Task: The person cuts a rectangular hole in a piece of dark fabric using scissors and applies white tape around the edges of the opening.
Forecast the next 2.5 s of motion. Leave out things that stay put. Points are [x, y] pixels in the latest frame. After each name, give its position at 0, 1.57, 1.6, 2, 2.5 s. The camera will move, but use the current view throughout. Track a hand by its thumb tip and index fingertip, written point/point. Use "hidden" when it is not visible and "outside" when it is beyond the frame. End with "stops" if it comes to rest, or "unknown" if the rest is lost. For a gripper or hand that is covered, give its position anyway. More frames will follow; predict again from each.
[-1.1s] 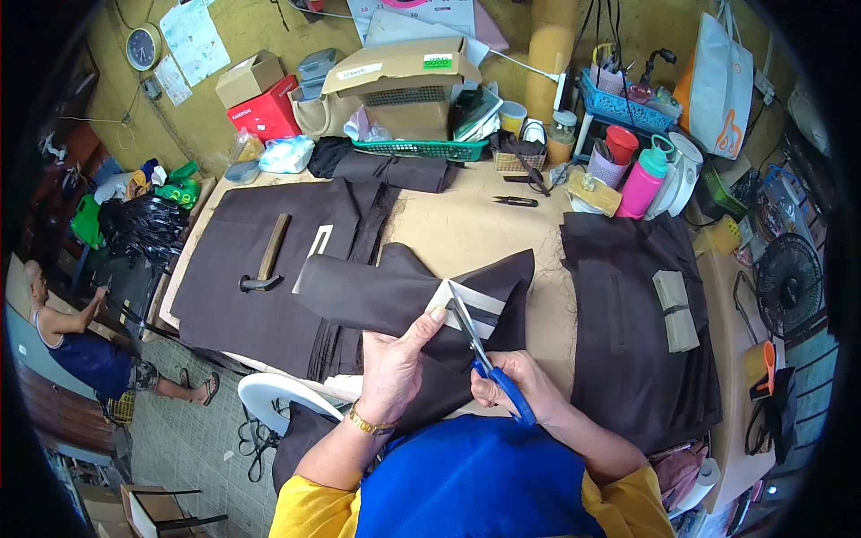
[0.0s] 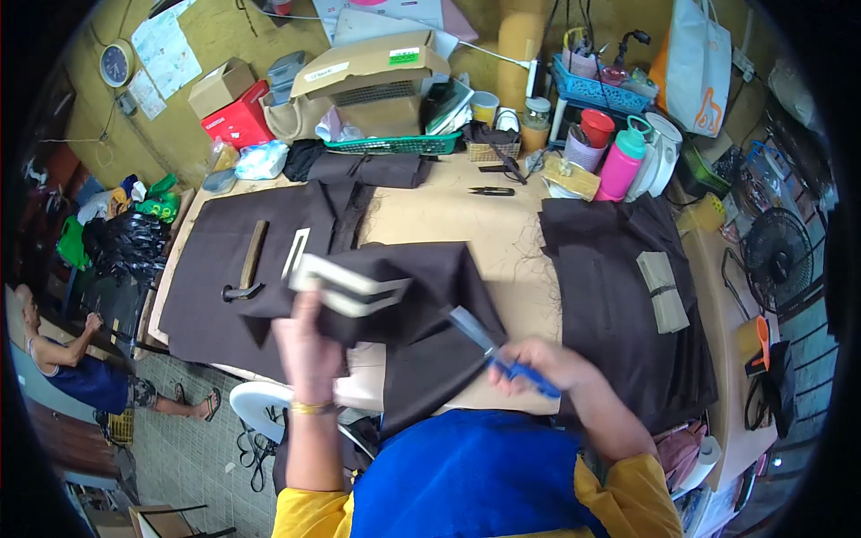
blue-handled scissors: [502, 358] [500, 255] stops
dark fabric piece with cream-edged slot: [397, 309] [420, 323] [421, 324] [425, 326] [443, 322]
left hand: [318, 288]/[314, 271] [446, 366]/[411, 284] [446, 367]/[411, 285] [454, 370]/[421, 292] [450, 382]/[451, 339]
right hand: [500, 377]/[494, 372] [466, 340]/[472, 335] [466, 340]/[472, 334] [461, 338]/[464, 308] [454, 206]/[468, 179]

